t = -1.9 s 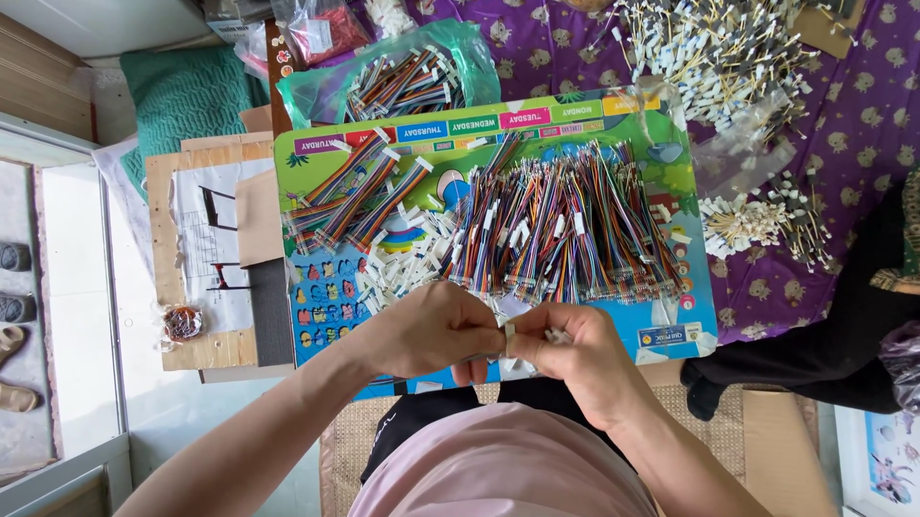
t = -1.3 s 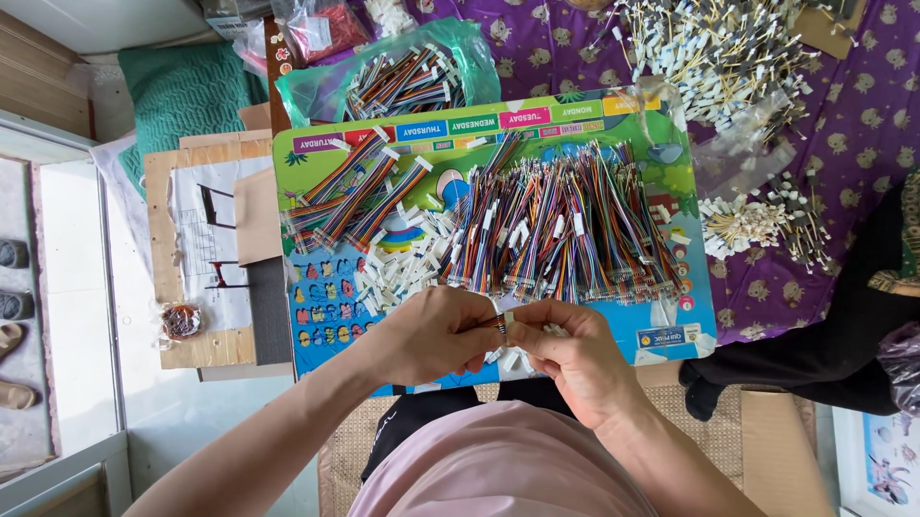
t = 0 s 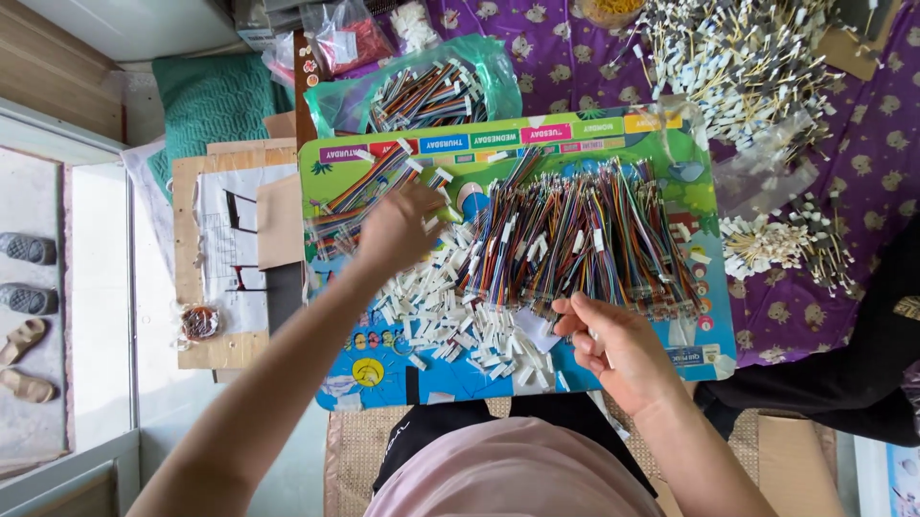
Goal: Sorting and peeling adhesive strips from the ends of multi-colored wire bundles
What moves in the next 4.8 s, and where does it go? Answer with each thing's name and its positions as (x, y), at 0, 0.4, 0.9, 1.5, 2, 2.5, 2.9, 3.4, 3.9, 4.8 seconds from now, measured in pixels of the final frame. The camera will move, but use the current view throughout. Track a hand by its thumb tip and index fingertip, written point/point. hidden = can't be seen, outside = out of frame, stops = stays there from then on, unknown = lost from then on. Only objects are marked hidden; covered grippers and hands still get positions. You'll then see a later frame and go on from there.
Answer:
multi-colored wire ribbon: (368, 227) (401, 214) stops
multi-colored wire ribbon: hidden hidden (522, 256) (519, 267) (496, 273) (486, 311) (494, 375) (487, 378) (477, 385) (458, 373)
left hand: (452, 219)/(447, 206) (513, 309)/(501, 284) (496, 280)/(515, 260) (497, 315)/(518, 326) (518, 330)/(524, 339) (468, 244)/(487, 246) (549, 323)/(545, 335) (540, 341)/(536, 350) (540, 340)/(539, 350) (503, 330)/(513, 342)
right hand: (576, 301)/(558, 305) (532, 310)/(517, 314) (522, 301)/(496, 306) (506, 322)/(510, 362) (505, 352)/(516, 376) (513, 382)/(549, 406) (530, 281)/(530, 322) (544, 293)/(519, 313) (539, 292)/(507, 318) (545, 331)/(531, 300)

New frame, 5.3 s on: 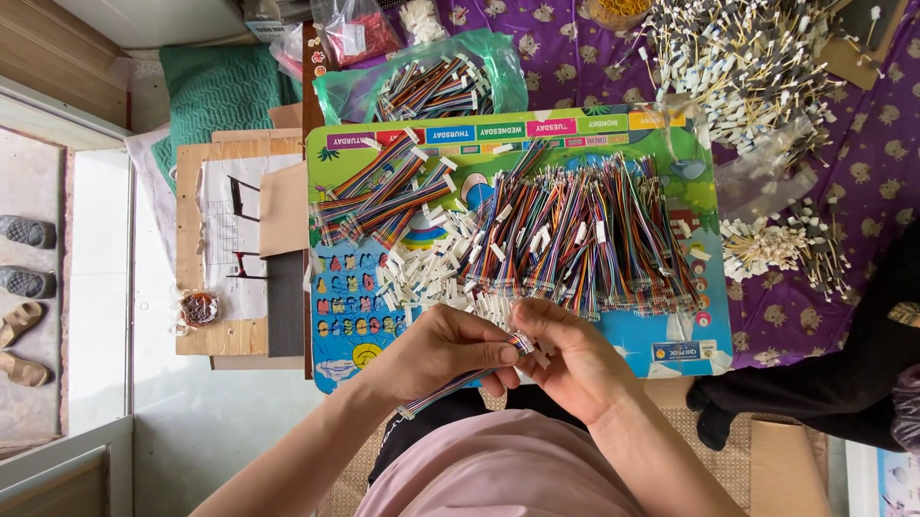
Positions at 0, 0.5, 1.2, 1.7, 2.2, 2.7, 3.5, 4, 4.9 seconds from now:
multi-colored wire ribbon: (460, 378) (445, 361) (439, 336) (442, 334) (445, 338) (454, 330) (444, 327) (420, 290) (400, 184)
white plastic connector: hidden (521, 348) (526, 333) (530, 332) (529, 333) (530, 329) (515, 313) hidden hidden
left hand: (521, 360)/(524, 367) (507, 358)/(515, 372) (509, 341)/(511, 357) (515, 344)/(505, 357) (519, 342)/(505, 358) (510, 333)/(497, 361) (501, 316)/(478, 340) (488, 287)/(485, 302) (503, 292)/(491, 307)
right hand: (521, 311)/(514, 309) (518, 341)/(501, 341) (538, 340)/(527, 326) (539, 334)/(531, 329) (527, 339)/(528, 336) (530, 338)/(529, 328) (520, 324)/(518, 313) (525, 307)/(521, 299) (513, 296)/(494, 306)

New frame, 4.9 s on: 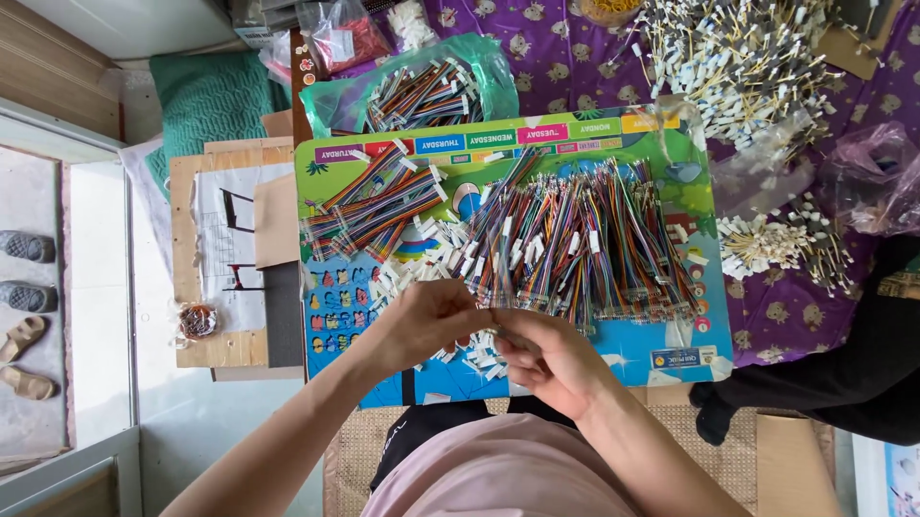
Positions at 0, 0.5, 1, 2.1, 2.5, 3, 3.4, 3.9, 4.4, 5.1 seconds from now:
multi-colored wire ribbon: (497, 258) (496, 280) (470, 313) (466, 394) (456, 378) (449, 397) (427, 396) stops
white plastic connector: hidden hidden hidden hidden hidden hidden (528, 358) (532, 367) (531, 379) (526, 371)
left hand: (489, 316)/(478, 330) (515, 340)/(522, 337) (455, 236)/(478, 237) (518, 353)/(515, 361) (505, 330)/(512, 341) (509, 366)/(520, 370) (504, 385)/(507, 395) (512, 389)/(509, 399) (511, 401)/(505, 410) (507, 390)/(497, 403)
right hand: (501, 315)/(482, 325) (500, 363)/(492, 376) (488, 395)/(473, 402) (533, 299)/(526, 349) (533, 308)/(540, 352) (533, 337)/(514, 311) (543, 364)/(527, 354) (545, 369)/(529, 359) (542, 380)/(527, 366) (530, 375)/(518, 363)

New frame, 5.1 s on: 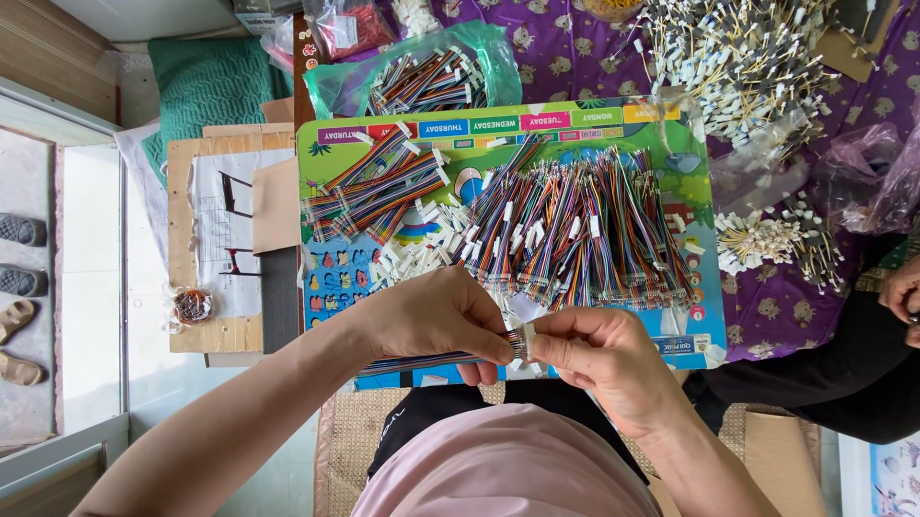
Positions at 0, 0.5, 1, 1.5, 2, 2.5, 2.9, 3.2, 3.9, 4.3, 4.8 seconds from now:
multi-colored wire ribbon: (434, 360) (435, 369) (447, 357) (446, 337) (382, 258) (373, 198) stops
multi-colored wire ribbon: hidden hidden hidden hidden hidden hidden (511, 237) (514, 249) (490, 272) (488, 283) (491, 365)
white plastic connector: (529, 340) (526, 354) (537, 340) (529, 329) (471, 245) (430, 185) stops
left hand: (510, 358)/(500, 371) (510, 360)/(505, 384) (520, 356)/(514, 379) (505, 338)/(484, 362) (457, 262)/(455, 273) (505, 274)/(487, 273) (502, 264)/(486, 280) (501, 287)/(497, 288) (503, 277)/(514, 288) (477, 224)/(496, 236) (550, 317)/(544, 337)
right hand: (532, 347)/(521, 337) (528, 360)/(518, 350) (537, 346)/(533, 337) (531, 337)/(531, 321) (517, 309)/(513, 307) (565, 291)/(551, 291) (541, 286)/(525, 292) (517, 301)/(504, 307) (493, 356)/(516, 386) (506, 366)/(493, 376) (543, 273)/(525, 284)

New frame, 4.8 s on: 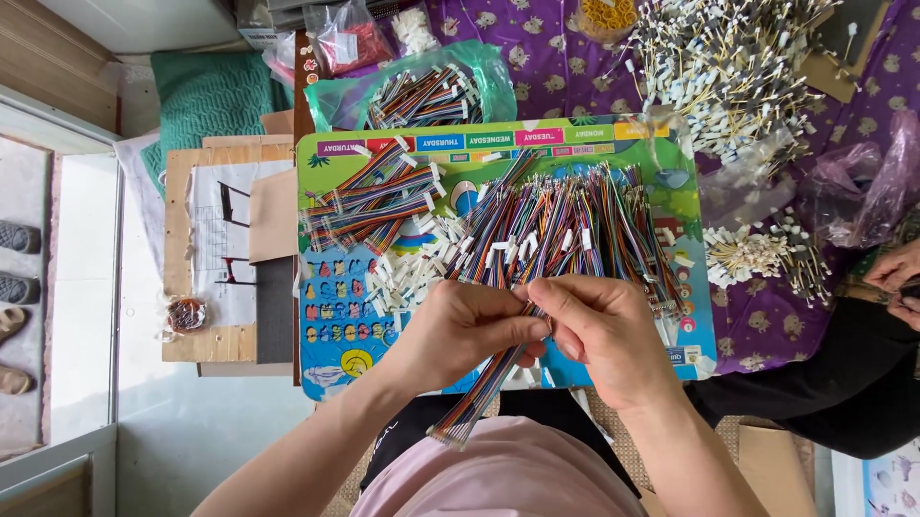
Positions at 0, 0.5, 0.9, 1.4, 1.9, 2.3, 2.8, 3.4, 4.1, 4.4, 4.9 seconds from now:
multi-colored wire ribbon: (489, 373) (485, 367) (481, 362) (475, 356) (459, 343) (452, 364) (438, 361) (430, 350) (432, 348) (432, 345) (438, 342)
left hand: (546, 327)/(541, 346) (540, 329)/(536, 351) (535, 327)/(529, 343) (530, 324)/(510, 346) (507, 310)/(517, 318) (509, 345)/(518, 359) (508, 354)/(512, 366) (505, 350)/(504, 364) (508, 350)/(496, 365) (504, 351)/(493, 362) (512, 345)/(494, 362)
right hand: (540, 284)/(522, 295) (542, 295)/(523, 299) (543, 294)/(522, 301) (536, 297)/(558, 340) (553, 307)/(529, 276) (529, 325)/(515, 310) (528, 339)/(507, 332) (538, 341)/(521, 334) (535, 339)/(522, 331) (531, 340)/(519, 334) (522, 345)/(520, 340)

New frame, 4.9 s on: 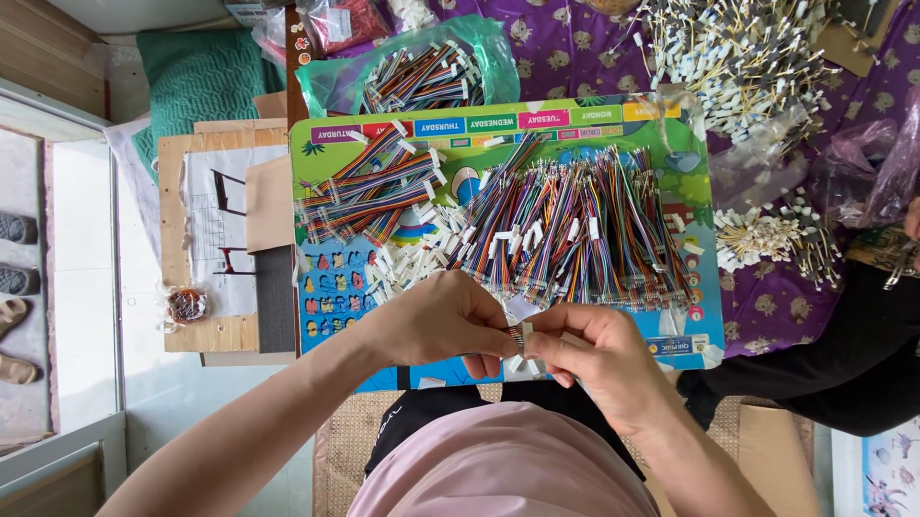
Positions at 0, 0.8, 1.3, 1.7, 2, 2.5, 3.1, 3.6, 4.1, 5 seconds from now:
multi-colored wire ribbon: (438, 349) (442, 337) (433, 320) (371, 210) (377, 205) stops
multi-colored wire ribbon: hidden hidden hidden hidden hidden hidden (531, 278) (474, 276) (478, 291) (494, 386)
white plastic connector: (528, 337) (527, 333) (532, 324) (466, 238) (429, 190) stops
left hand: (516, 348)/(497, 366) (510, 332)/(490, 362) (518, 334)/(511, 323) (436, 189)/(430, 191) (511, 302)/(512, 274) (510, 300)/(515, 269) (505, 338)/(510, 331) (513, 343)/(531, 323) (493, 292)/(509, 301) (553, 354)/(552, 365)
right hand: (526, 345)/(524, 340) (531, 338)/(531, 329) (538, 325)/(535, 316) (584, 286)/(567, 282) (592, 289)/(575, 284) (534, 297)/(520, 294) (534, 319)/(534, 332) (512, 354)/(519, 372) (508, 366)/(561, 388) (535, 299)/(511, 313)

